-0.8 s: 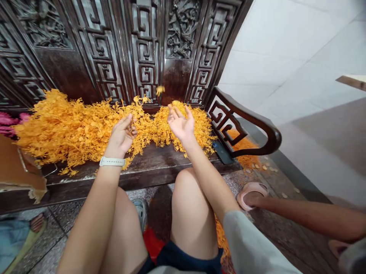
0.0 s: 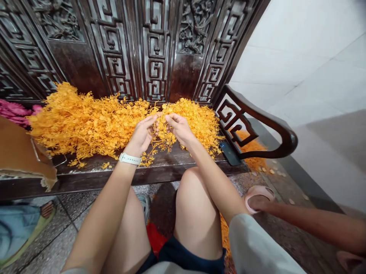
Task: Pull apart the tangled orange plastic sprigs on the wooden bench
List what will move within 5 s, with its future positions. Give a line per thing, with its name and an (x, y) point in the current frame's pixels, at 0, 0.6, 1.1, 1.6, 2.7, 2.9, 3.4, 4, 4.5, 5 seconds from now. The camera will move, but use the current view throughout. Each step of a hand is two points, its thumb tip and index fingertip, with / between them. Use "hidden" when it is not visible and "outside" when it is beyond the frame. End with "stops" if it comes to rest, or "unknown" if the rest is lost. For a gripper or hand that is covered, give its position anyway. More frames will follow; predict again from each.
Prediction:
orange plastic sprig: (156, 129) (145, 129) (123, 117) (148, 123) (162, 132) (162, 133) (165, 129) (164, 136) (136, 130) (144, 129)
left hand: (158, 115)/(159, 115) (138, 99)/(146, 113) (116, 99)/(124, 114) (152, 115)/(145, 128) (171, 125)/(166, 125) (170, 123)/(165, 124) (166, 124)/(161, 124) (165, 132)/(159, 128) (127, 102)/(128, 111) (131, 104)/(132, 114)
right hand: (165, 115)/(167, 120) (175, 108)/(180, 114) (168, 149)/(168, 150) (176, 108)/(172, 112) (168, 114)/(167, 121) (168, 114)/(169, 123) (165, 111)/(169, 119) (167, 114)/(168, 117) (178, 117)/(179, 122) (171, 116)/(167, 119)

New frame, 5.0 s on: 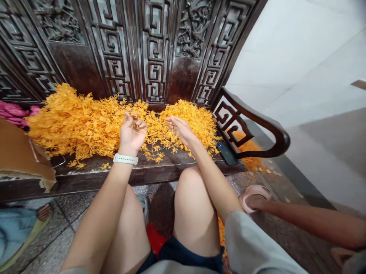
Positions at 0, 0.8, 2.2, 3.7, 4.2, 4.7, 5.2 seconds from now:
orange plastic sprig: (143, 129) (161, 132) (155, 126) (158, 126) (158, 124) (142, 121) (133, 124)
right hand: (169, 117)/(166, 120) (165, 136)/(169, 137) (170, 125)/(175, 134) (170, 123)/(178, 133) (170, 123)/(176, 133) (143, 170)/(150, 176) (197, 109)/(188, 112)

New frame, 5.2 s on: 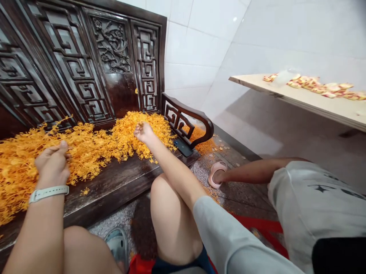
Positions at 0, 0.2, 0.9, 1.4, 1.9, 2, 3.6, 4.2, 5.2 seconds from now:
orange plastic sprig: (70, 150) (85, 150) (96, 142) (113, 142) (116, 145) (115, 144) (117, 147) (122, 146) (85, 136)
left hand: (70, 142)/(63, 148) (85, 142)/(79, 144) (91, 139)/(91, 140) (115, 139)/(115, 141) stops
right hand: (140, 116)/(133, 121) (133, 130)/(131, 132) (129, 134)/(126, 135) (114, 124)/(114, 131) (124, 119)/(122, 126) (125, 119)/(123, 127) (120, 127)/(125, 135) (120, 126)/(123, 131) (127, 122)/(122, 126)

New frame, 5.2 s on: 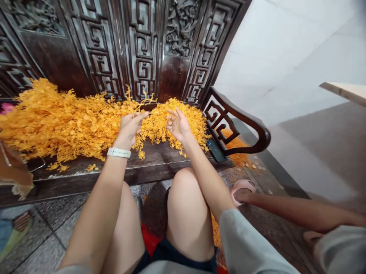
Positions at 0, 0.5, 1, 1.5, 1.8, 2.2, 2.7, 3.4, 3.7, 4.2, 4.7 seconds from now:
orange plastic sprig: (139, 114) (126, 112) (114, 109) (135, 111) (134, 104) (159, 118) (165, 113) (157, 114) (155, 109) (132, 113) (140, 114)
right hand: (174, 110)/(168, 113) (181, 163)/(171, 163) (147, 135)/(146, 124) (139, 129)/(143, 123) (149, 113)/(152, 117) (159, 110)/(161, 117) (166, 108)/(169, 114) (158, 106)/(160, 114) (154, 107)/(160, 119) (175, 111)/(170, 121) (167, 109)/(162, 112)

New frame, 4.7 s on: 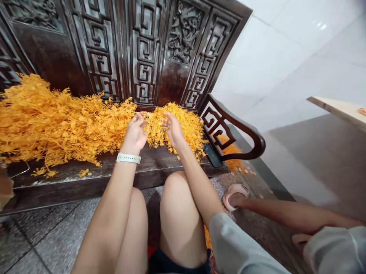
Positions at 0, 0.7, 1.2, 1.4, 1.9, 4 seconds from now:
orange plastic sprig: (140, 118) (147, 123) (150, 124) (151, 127) (123, 120) (153, 126)
left hand: (143, 111)/(145, 114) (156, 125)/(152, 124) unknown
right hand: (168, 114)/(163, 116) (163, 108)/(163, 122) (156, 113)/(159, 124) (165, 107)/(162, 121) (167, 121)/(170, 131) (166, 113)/(157, 120)

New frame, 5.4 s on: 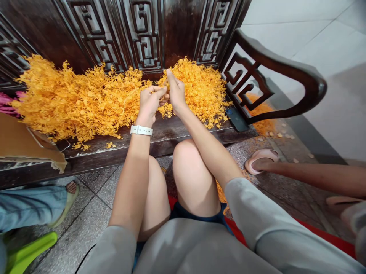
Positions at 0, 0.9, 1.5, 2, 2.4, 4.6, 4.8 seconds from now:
orange plastic sprig: (165, 93) (164, 90) (162, 87) (208, 112) (303, 116) hidden hidden
orange plastic sprig with florets: hidden hidden hidden hidden hidden (154, 36) (159, 45)
left hand: (168, 87)/(163, 89) (167, 83)/(164, 88) (161, 78)/(161, 80) (213, 120)/(202, 128) (247, 150)/(237, 141) unknown
right hand: (172, 65)/(166, 83) (168, 60)/(167, 85) (237, 47)/(214, 72) (206, 94)/(198, 111) (319, 122)/(281, 129) (147, 32)/(152, 60) (158, 61)/(169, 82)

